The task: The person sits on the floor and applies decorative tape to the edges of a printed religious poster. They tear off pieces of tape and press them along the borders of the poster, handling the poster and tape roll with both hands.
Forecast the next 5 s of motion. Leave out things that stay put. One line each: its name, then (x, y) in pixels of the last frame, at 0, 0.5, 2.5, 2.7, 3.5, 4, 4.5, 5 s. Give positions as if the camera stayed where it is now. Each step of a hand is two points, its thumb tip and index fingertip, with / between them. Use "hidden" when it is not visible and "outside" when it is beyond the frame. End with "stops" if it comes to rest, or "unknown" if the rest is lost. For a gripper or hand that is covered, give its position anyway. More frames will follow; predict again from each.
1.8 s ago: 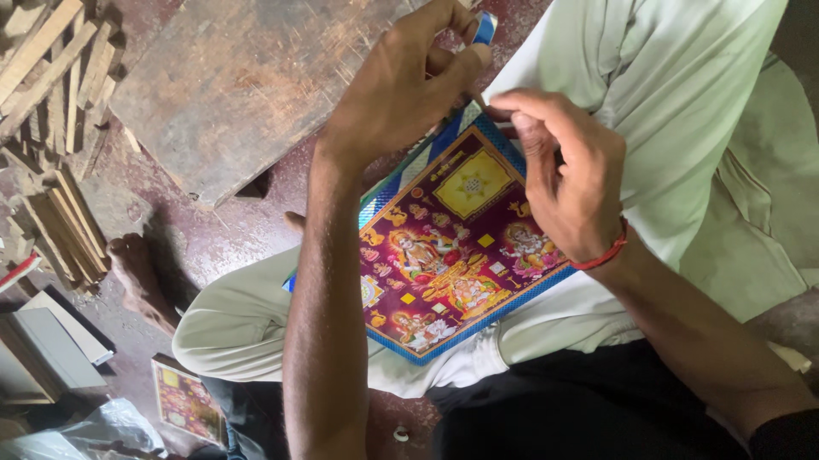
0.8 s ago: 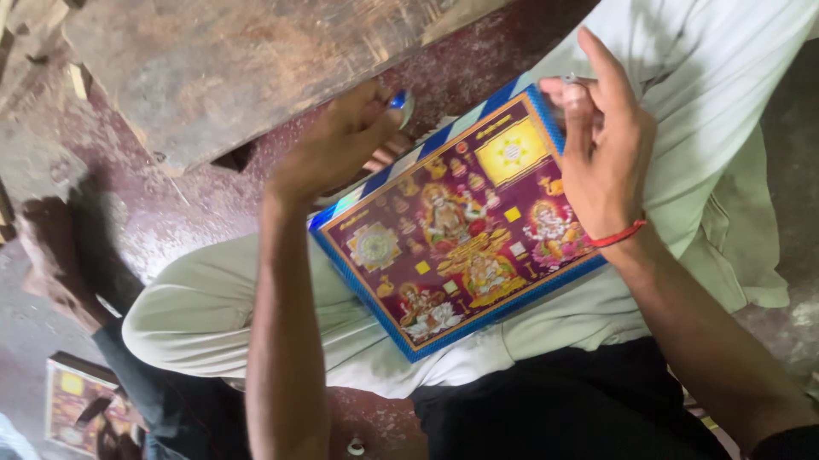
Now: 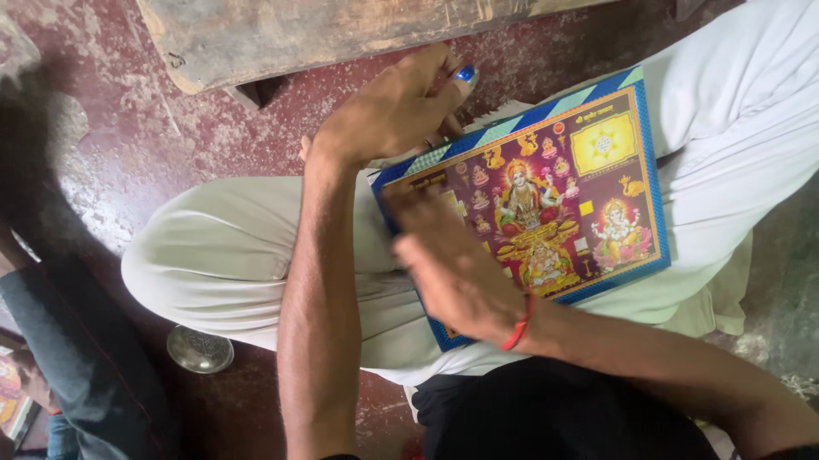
framed religious poster with blue border: (525, 211) (524, 214) (518, 178) stops
roll of shiny blue striped tape: (465, 78) (458, 83) (482, 168) (522, 157) (578, 158) (581, 160) (569, 164) (571, 151)
left hand: (466, 81)/(451, 85) (458, 88)/(454, 79) (485, 190)/(478, 172) (516, 191)/(519, 166) (569, 190)/(559, 170) (567, 197)/(549, 162) (543, 185)/(534, 174) (508, 170)/(508, 167)
right hand: (418, 261)/(409, 255) (641, 210)/(629, 199) (556, 66)/(542, 11) (536, 184)/(530, 146) (577, 188)/(585, 171) (581, 191)/(587, 180) (571, 194)/(570, 166) (558, 162)/(576, 146)

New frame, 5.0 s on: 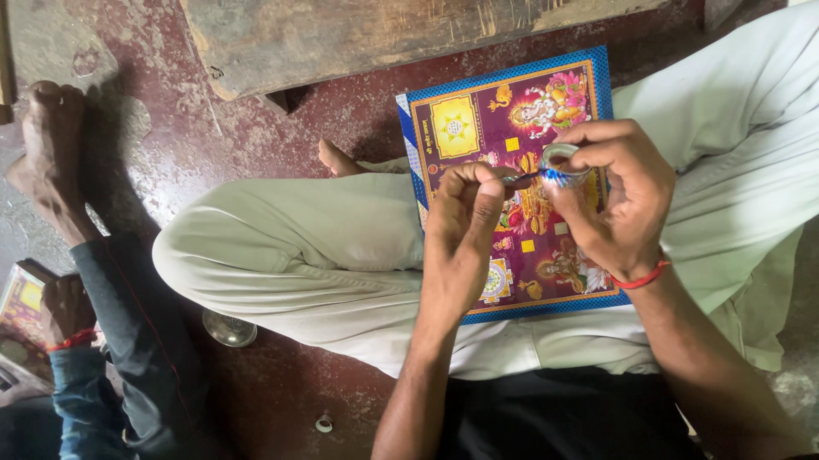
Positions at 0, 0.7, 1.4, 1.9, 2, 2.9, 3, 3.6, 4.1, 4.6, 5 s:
framed religious poster with blue border: (514, 187) (514, 187) (518, 193) (536, 210) (543, 218) (537, 217) (535, 218) (536, 219) (535, 220) (567, 217) (564, 215)
roll of shiny blue striped tape: (563, 165) (609, 111) (633, 42) (780, 87) (792, 94) (785, 98) (784, 98) (789, 96) (777, 93) hidden hidden
left hand: (494, 181)/(499, 179) (472, 180)/(475, 177) (395, 113)/(406, 121) (383, 182)/(382, 174) (379, 191)/(378, 179) (363, 197)/(365, 189) (364, 195)/(365, 188) (361, 195)/(361, 188) (362, 193)/(361, 189) (375, 185)/(373, 182) (370, 174)/(377, 175)
right hand: (550, 176)/(567, 160) (607, 101)/(633, 84) (627, 46)/(630, 36) (782, 81)/(788, 77) (800, 79)/(808, 82) (791, 84)/(814, 83) (787, 85)/(811, 84) (792, 82)/(811, 84) (788, 81)/(801, 81) (766, 104)/(725, 98) (759, 102)/(716, 96)

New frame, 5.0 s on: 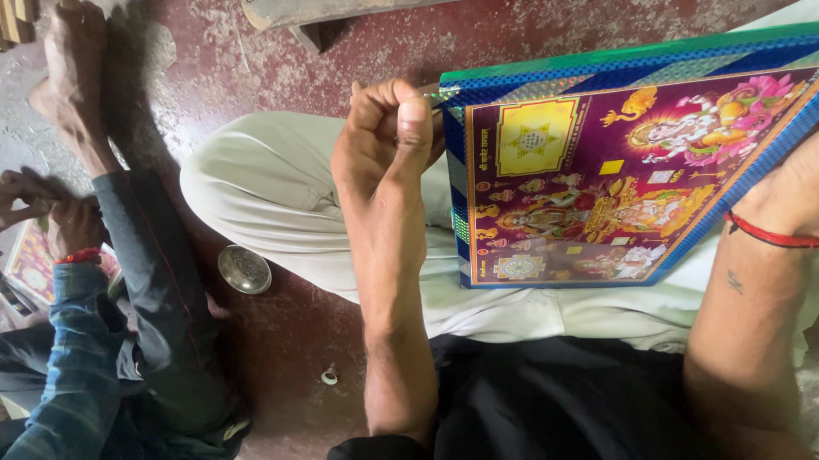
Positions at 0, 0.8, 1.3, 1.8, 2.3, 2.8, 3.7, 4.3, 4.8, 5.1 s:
framed religious poster with blue border: (608, 179) (607, 178) (607, 177) (603, 172) (601, 167) (600, 169) (610, 175) (666, 176) (656, 177) (631, 169)
roll of shiny blue striped tape: hidden hidden hidden hidden outside outside (788, 9) outside outside outside
small razor blade: outside outside outside outside outside outside outside outside outside (705, 2)
left hand: (417, 99)/(423, 104) (417, 99)/(421, 101) (412, 86)/(428, 97) (424, 80)/(433, 83) (430, 68)/(434, 55) (461, 73)/(437, 65) (814, 32)/outside (751, 14)/outside (778, 8)/outside outside
right hand: outside/(794, 62) outside/(802, 60) outside/(801, 47) outside/(809, 28) outside/(802, 32) outside (762, 10)/outside outside unknown

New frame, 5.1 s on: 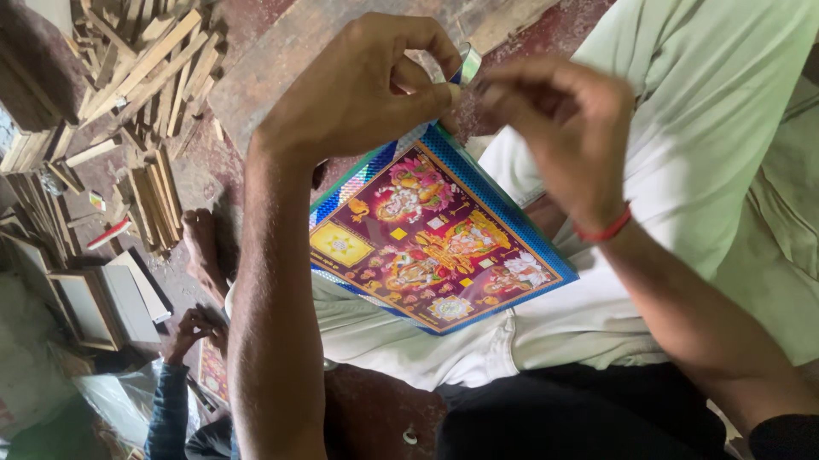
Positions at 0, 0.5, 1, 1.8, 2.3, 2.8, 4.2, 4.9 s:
framed religious poster with blue border: (429, 233) (427, 234) (427, 234) (427, 232) (423, 225) (440, 208) (422, 239) (445, 228)
roll of shiny blue striped tape: (463, 65) (464, 60) (462, 59) (460, 49) (460, 33) (374, 81) (373, 116) (367, 126)
small razor blade: (476, 87) (437, 122) (433, 124) (424, 122) hidden hidden hidden hidden
left hand: (444, 99)/(440, 86) (450, 94)/(445, 82) (450, 94)/(444, 82) (456, 74)/(450, 57) (452, 56)/(444, 32) (377, 97)/(381, 89) (370, 124)/(373, 117) (366, 138)/(370, 134)
right hand: (487, 87)/(485, 68) (459, 126)/(460, 113) (455, 134)/(450, 119) (453, 129)/(450, 110) (471, 136)/(481, 129) (506, 105)/(516, 102) (354, 196)/(353, 195) (512, 163)/(527, 129)

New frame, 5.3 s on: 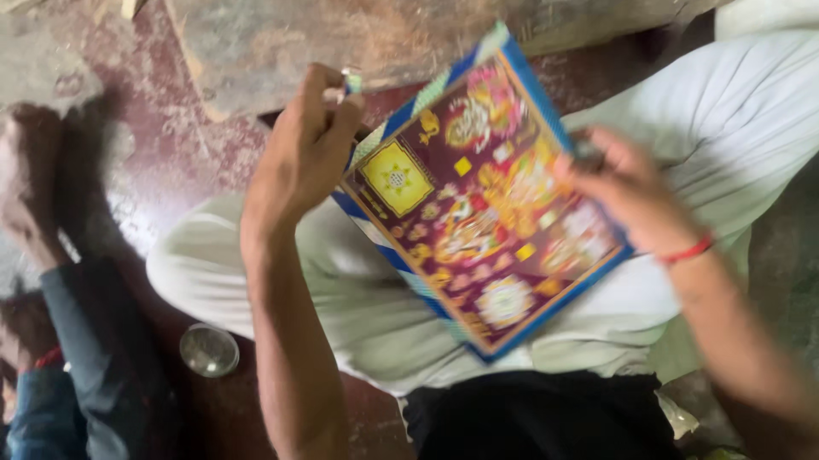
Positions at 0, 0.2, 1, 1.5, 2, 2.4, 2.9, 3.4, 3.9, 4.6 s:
framed religious poster with blue border: (484, 198) (518, 198) (517, 264) (499, 238) stops
roll of shiny blue striped tape: (348, 84) (318, 215) (322, 318) (522, 250) (582, 227) (559, 227) (550, 229) (602, 182) (632, 136) (669, 144)
small razor blade: (586, 162) (568, 162) (493, 162) hidden hidden hidden hidden hidden hidden hidden
left hand: (350, 113)/(346, 107) (334, 232)/(332, 216) (346, 331)/(331, 321) (495, 293)/(506, 256) (535, 256)/(528, 217) (530, 246)/(521, 232) (524, 239)/(519, 237) (480, 242)/(482, 246) (391, 234)/(385, 244) (375, 251)/(372, 248)
right hand: (557, 165)/(551, 151) (543, 136)/(529, 101) (487, 209)/(474, 162) (558, 295)/(559, 232) (607, 254)/(584, 207) (583, 254)/(564, 216) (553, 230)/(562, 209) (602, 163)/(614, 154) (636, 132)/(647, 118) (660, 149)/(688, 131)

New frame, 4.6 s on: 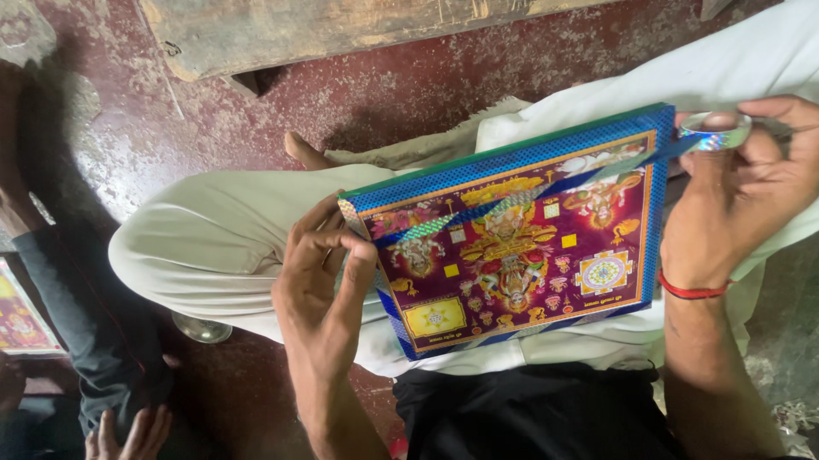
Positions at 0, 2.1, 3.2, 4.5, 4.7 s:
roll of shiny blue striped tape: (714, 130) hidden (731, 127) (726, 117) hidden
left hand: (365, 247)/(363, 240) (340, 239)/(337, 235) (331, 247)/(323, 242) (328, 248)/(323, 245) (334, 243)/(330, 238)
right hand: (702, 135)/(741, 116) (691, 134)/(672, 118) (734, 115)/(739, 125) (739, 115)/(728, 119) (717, 117)/(691, 112)

